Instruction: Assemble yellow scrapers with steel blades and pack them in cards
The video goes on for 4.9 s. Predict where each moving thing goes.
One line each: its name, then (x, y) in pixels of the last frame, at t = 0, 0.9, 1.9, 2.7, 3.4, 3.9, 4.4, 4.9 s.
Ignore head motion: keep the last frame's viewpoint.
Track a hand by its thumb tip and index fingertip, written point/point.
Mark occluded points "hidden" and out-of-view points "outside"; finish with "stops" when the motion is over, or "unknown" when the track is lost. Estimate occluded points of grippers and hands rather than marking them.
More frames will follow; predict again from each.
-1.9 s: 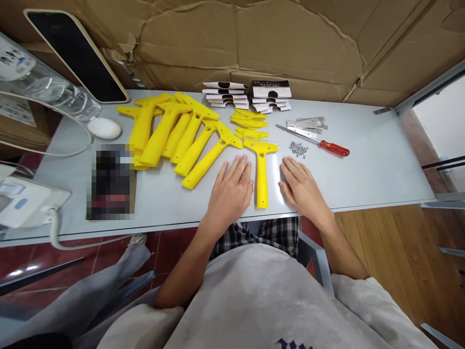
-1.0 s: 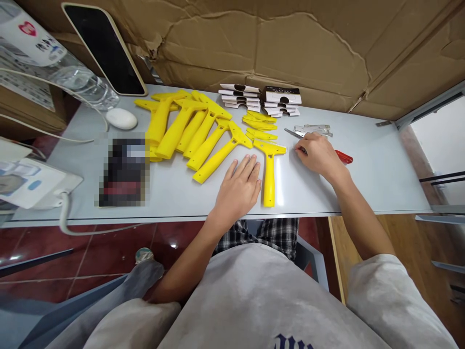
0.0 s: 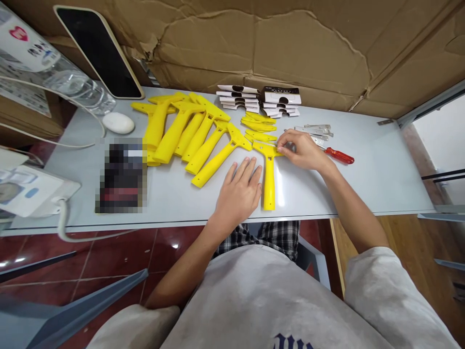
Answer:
yellow scraper: (270, 172) (269, 171) (272, 180) (272, 180) (272, 180) (273, 179) (270, 177) (259, 174)
small screw: hidden hidden hidden hidden (307, 163) (308, 164) (293, 147) (302, 147)
left hand: (258, 185)/(264, 167) (257, 179)/(261, 169) (255, 172)/(255, 168) (254, 194)/(256, 177) (252, 196)/(255, 181) (275, 180)/(266, 163) (274, 176)/(276, 162) (267, 169)/(278, 150)
right hand: (280, 148)/(278, 151) (282, 157)/(278, 149) (288, 159)/(283, 146) (318, 173)/(311, 167) (312, 164)/(307, 164) (309, 164)/(305, 165) (297, 147)/(291, 148) (305, 147)/(299, 149)

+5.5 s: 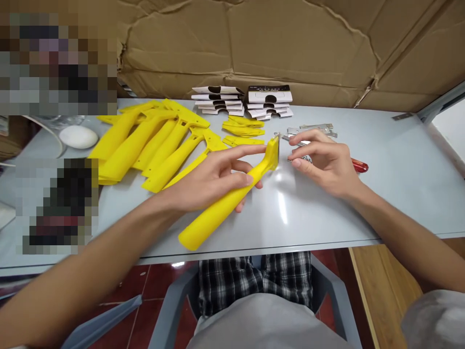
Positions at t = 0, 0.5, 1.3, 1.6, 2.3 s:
yellow scraper: (236, 193) (259, 191) (255, 193) stops
small screw: (288, 159) (286, 162) (260, 156) stops
left hand: (259, 177)/(269, 150) (276, 183)/(276, 155) (265, 179)/(262, 163) stops
right hand: (292, 161)/(287, 160) (286, 165)/(283, 164) (257, 159)/(261, 156) (254, 161)/(261, 157) (252, 161)/(261, 151)

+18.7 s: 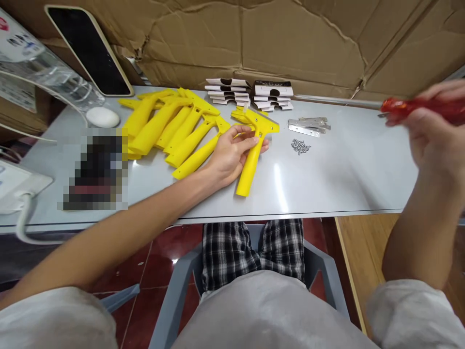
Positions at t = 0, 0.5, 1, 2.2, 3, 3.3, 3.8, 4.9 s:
yellow scraper: (254, 153) (250, 154) (262, 162) (266, 163) stops
red-handled screwdriver: hidden (359, 162) (344, 156) (347, 146) stops
left hand: (262, 139)/(248, 131) (267, 145)/(247, 128) (265, 149)/(263, 148) (251, 177)/(249, 160) (248, 177)/(245, 157) (248, 178)/(245, 156) (248, 178)/(248, 156) (245, 155)/(243, 164)

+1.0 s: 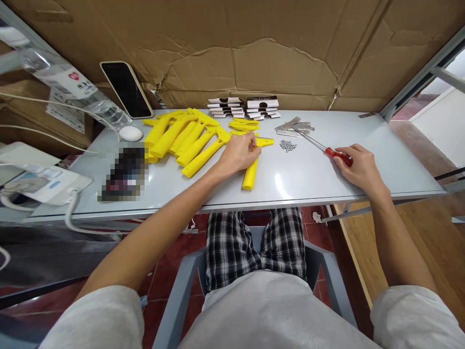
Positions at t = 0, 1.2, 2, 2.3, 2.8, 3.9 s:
red-handled screwdriver: (326, 150) (321, 138) stops
left hand: (257, 150)/(254, 149) (245, 173)/(244, 160) (243, 173)/(241, 158) (243, 174)/(241, 158) (243, 174)/(243, 157) (239, 155)/(239, 164)
right hand: (335, 158)/(335, 150) (279, 169)/(278, 153) (273, 176)/(275, 158) (273, 176)/(274, 158) (273, 176)/(274, 158) (277, 116)/(280, 119)

